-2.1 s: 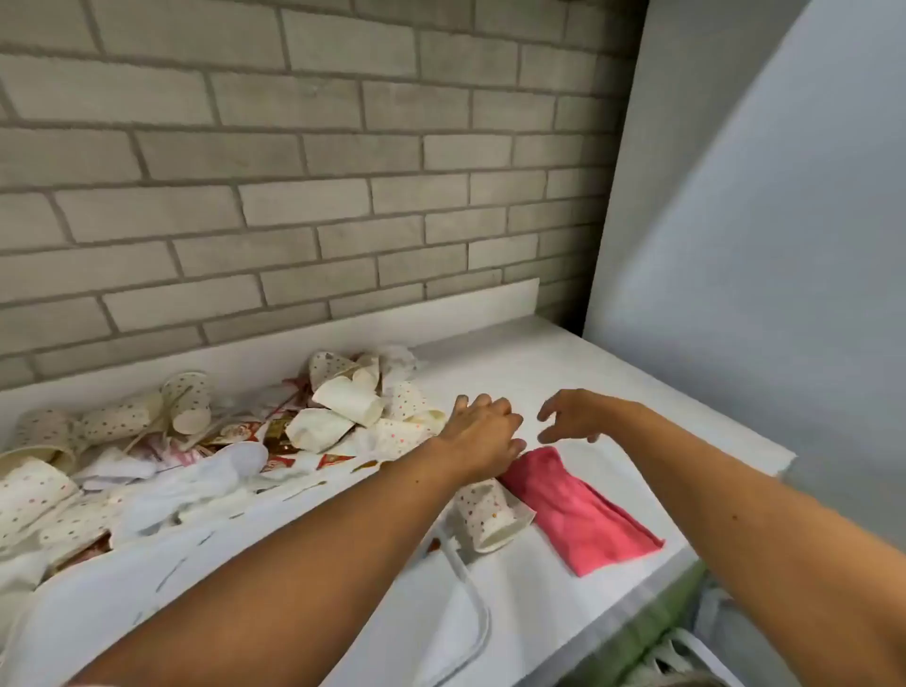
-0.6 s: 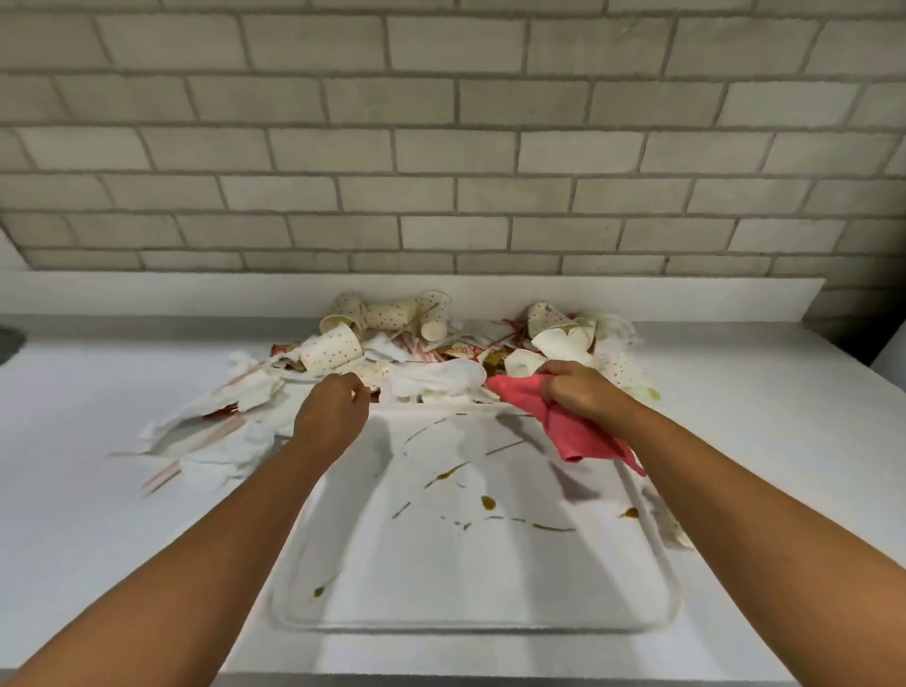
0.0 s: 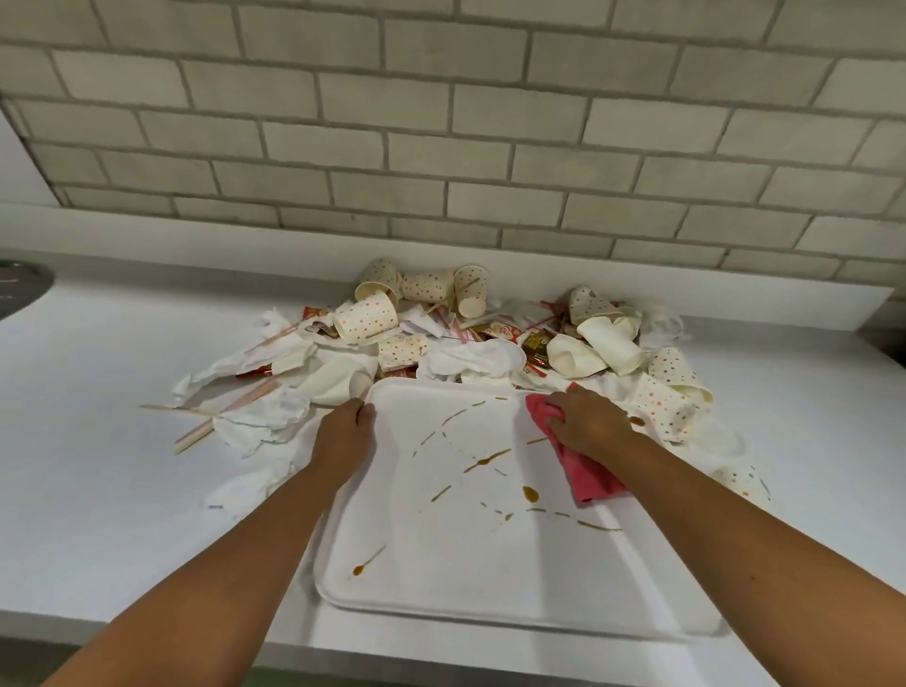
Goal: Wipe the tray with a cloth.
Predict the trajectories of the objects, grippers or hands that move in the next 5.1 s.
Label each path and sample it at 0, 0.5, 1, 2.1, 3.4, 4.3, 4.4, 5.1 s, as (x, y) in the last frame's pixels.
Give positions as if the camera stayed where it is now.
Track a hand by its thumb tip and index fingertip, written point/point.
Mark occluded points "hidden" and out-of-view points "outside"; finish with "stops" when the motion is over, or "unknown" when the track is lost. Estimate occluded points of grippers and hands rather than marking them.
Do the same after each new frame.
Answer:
white plastic tray: (510, 503) (493, 494) (494, 492) (501, 489) (504, 494) stops
red cloth: (578, 453) (520, 445) (503, 443) (467, 464) (574, 447) (660, 427) (654, 439) (581, 482)
left hand: (364, 404)/(364, 427) (359, 403)/(366, 424) (362, 404)/(369, 395) stops
right hand: (547, 409)/(546, 395) (490, 411)/(480, 394) (479, 427)/(462, 391) (423, 424)/(418, 415) (561, 432)/(551, 402) (614, 380)/(618, 389) (618, 397)/(624, 401) (535, 437)/(518, 419)

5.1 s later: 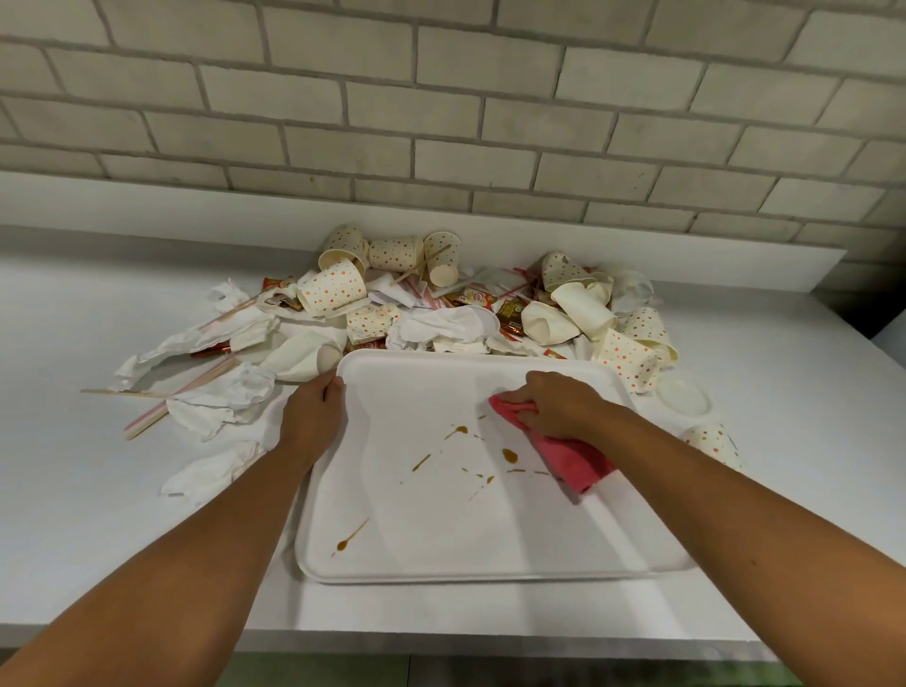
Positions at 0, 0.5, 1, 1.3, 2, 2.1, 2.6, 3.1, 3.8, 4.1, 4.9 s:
red cloth: (559, 448) (521, 455) (507, 463) (523, 437) (473, 484) (484, 475) (465, 509) (428, 544) (459, 531) (416, 517) (503, 397)
left hand: (334, 378)/(340, 374) (333, 378)/(340, 376) (334, 379)/(341, 379) (333, 378)/(340, 378) (333, 378)/(339, 375) (332, 378)/(340, 374) (333, 377)/(338, 371) (333, 378)/(340, 371) (332, 377)/(339, 374) (332, 377)/(339, 374) (363, 343)/(361, 328)
right hand: (512, 406)/(495, 388) (468, 415)/(445, 402) (451, 425)/(425, 420) (472, 403)/(457, 398) (415, 454)/(385, 451) (434, 458)/(401, 455) (406, 496)/(371, 496) (364, 527)/(327, 532) (408, 517)/(366, 534) (352, 478)/(320, 475) (491, 341)/(492, 329)

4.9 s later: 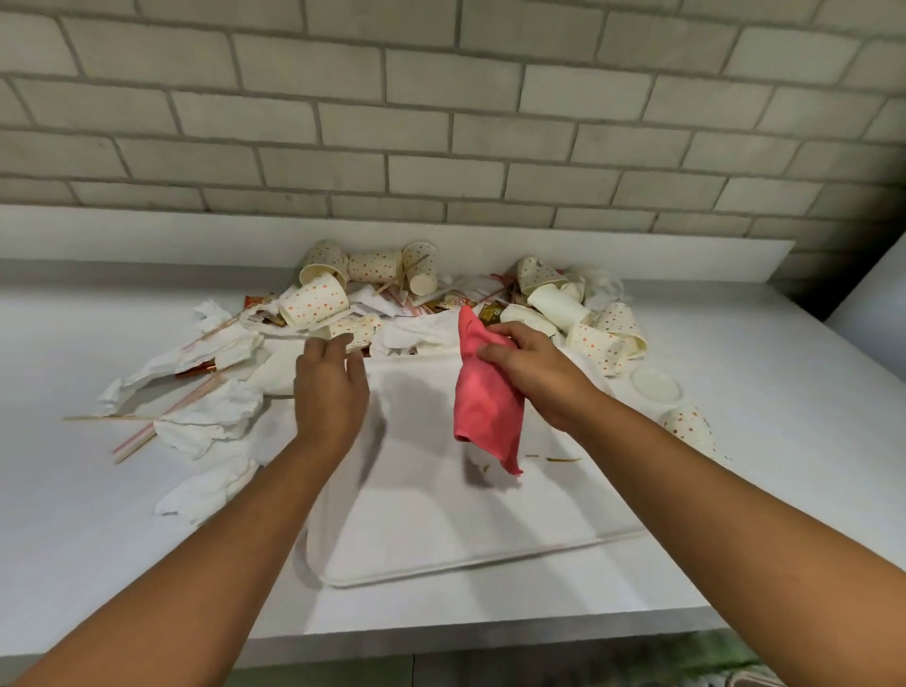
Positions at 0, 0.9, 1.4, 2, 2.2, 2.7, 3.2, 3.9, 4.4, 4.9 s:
red cloth: (487, 394) (431, 375) (466, 391) (518, 372) (532, 373) (546, 393) (548, 407) (569, 435) (560, 444) (509, 437)
left hand: (350, 351)/(347, 338) (463, 334)/(481, 298) (505, 372)/(500, 360) (565, 365)/(557, 363) (582, 368)/(577, 362) (601, 394)/(608, 393) (608, 413)/(619, 410) (629, 452)/(646, 451) (613, 463)/(637, 467) (557, 453)/(584, 451)
right hand: (473, 341)/(473, 330) (613, 347)/(593, 344) (621, 414)/(624, 413) (618, 410)/(636, 409) (621, 411)/(638, 411) (616, 405)/(625, 419) (615, 395)/(617, 391) (611, 396)/(616, 397) (609, 402)/(612, 395) (625, 412)/(631, 413)

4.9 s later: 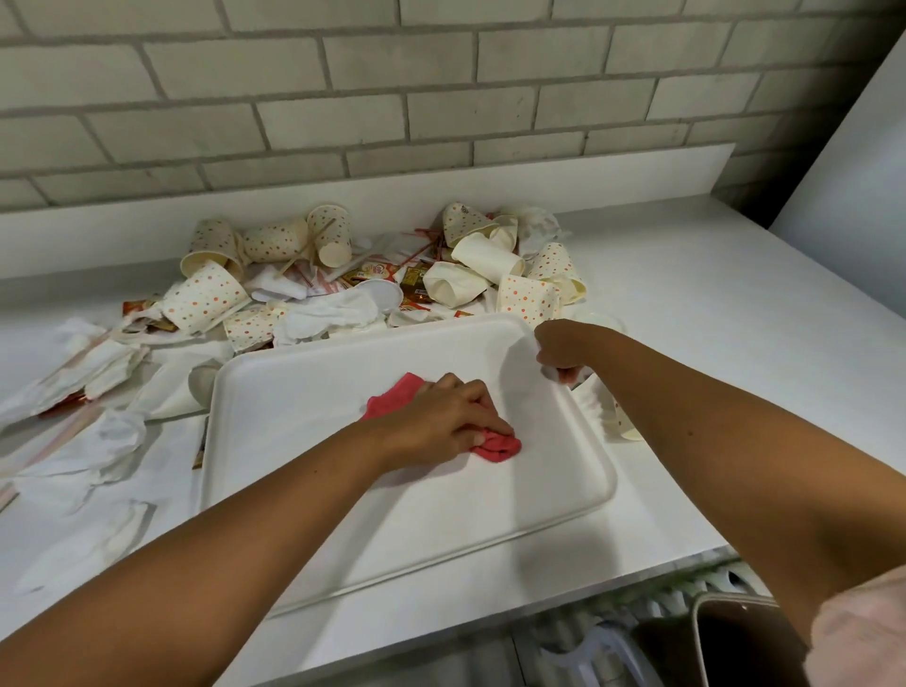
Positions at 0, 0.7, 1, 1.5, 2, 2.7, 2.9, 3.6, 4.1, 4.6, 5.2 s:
white plastic tray: (403, 446) (403, 452) (405, 451) (397, 445) (393, 441) (404, 445) (398, 449) (405, 433) (392, 371) (363, 299) (378, 312)
red cloth: (439, 418) (414, 412) (423, 422) (419, 393) (381, 398) (391, 456) (391, 456) (340, 444) (341, 361) (242, 373) (162, 148)
left hand: (488, 429)/(519, 421) (457, 423)/(486, 409) (477, 434)/(500, 419) (468, 394)/(486, 384) (413, 404)/(436, 389) (400, 393)/(417, 379) (261, 383)/(269, 367) (211, 399)/(219, 405) (139, 313)/(184, 333) (150, 278)/(218, 295) (116, 218)/(180, 212)
right hand: (563, 367)/(565, 370) (543, 366)/(542, 360) (545, 368)/(542, 360) (544, 369)/(540, 363) (545, 371)/(541, 362) (552, 373)/(544, 367) (507, 340)/(509, 329) (360, 464)/(356, 444) (369, 385)/(357, 367) (260, 420)/(241, 394) (200, 179)/(165, 125)

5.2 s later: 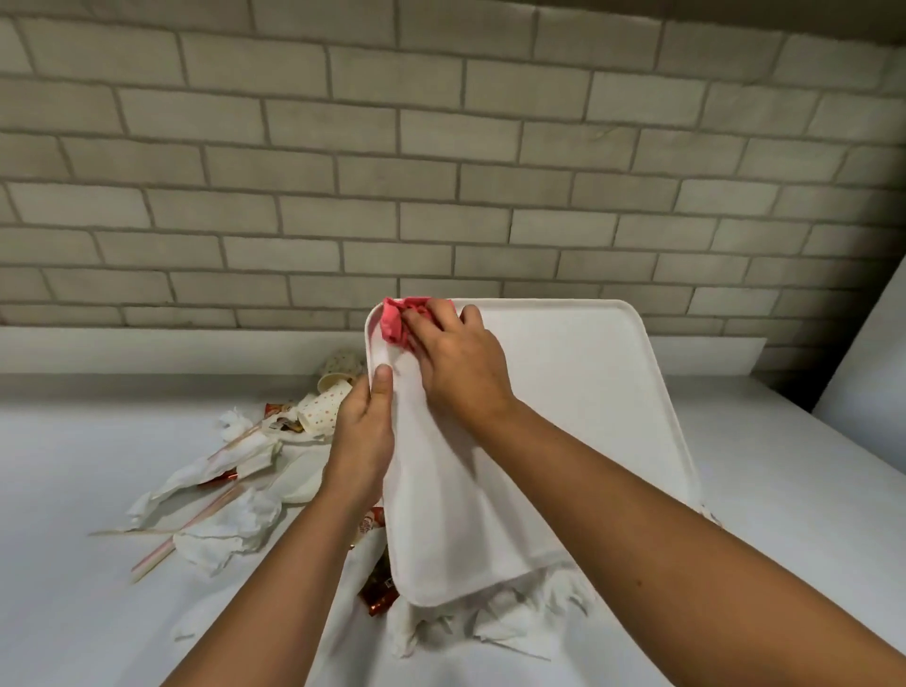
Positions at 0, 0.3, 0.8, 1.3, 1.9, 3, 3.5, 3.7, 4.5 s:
white plastic tray: (521, 436) (496, 426) (487, 392) (487, 365) (545, 320) (765, 412) (783, 430) (779, 435) (775, 436)
red cloth: (405, 322) (567, 319) (645, 413) (506, 475) (564, 434) (828, 449) (888, 466) (903, 514) (874, 530)
left hand: (381, 359)/(405, 357) (370, 348)/(396, 351) (366, 326)/(392, 335) (384, 320)/(401, 325) (464, 317)/(482, 319) (731, 400)/(742, 402) (762, 449)/(779, 458) (765, 471)/(782, 473) (760, 480)/(744, 465)
right hand: (416, 339)/(403, 308) (576, 314)/(570, 299) (641, 394)/(641, 385) (501, 481)/(497, 467) (572, 489)/(567, 454) (845, 456)/(812, 441) (904, 476)/(878, 451) (885, 504)/(882, 472) (831, 503)/(842, 487)

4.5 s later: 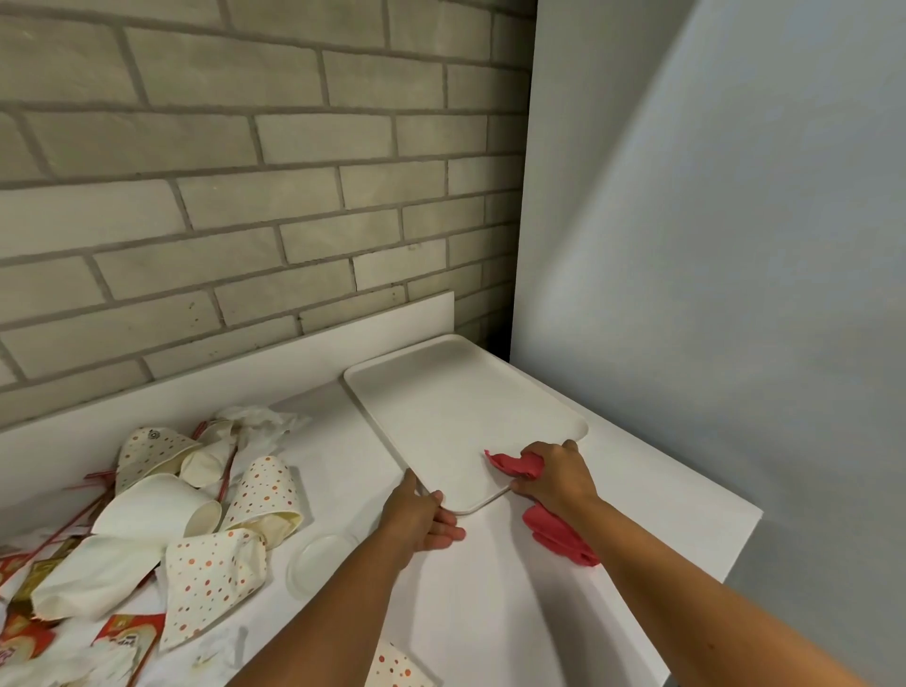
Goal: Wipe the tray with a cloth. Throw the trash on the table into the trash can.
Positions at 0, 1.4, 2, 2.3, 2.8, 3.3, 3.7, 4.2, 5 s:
red cloth: (545, 503) (596, 489) stops
polka-dot paper cup: (396, 669) (396, 669) (396, 669) (369, 686) outside outside outside hidden hidden
left hand: (439, 495)/(429, 473) (439, 494)/(417, 468) (321, 527)/(331, 526) (258, 658)/(260, 654) outside outside outside outside outside
right hand: (511, 481)/(520, 454) (559, 472)/(594, 437) (353, 582)/(378, 532) outside/(350, 583) outside/(347, 614) outside/(545, 633) outside outside outside

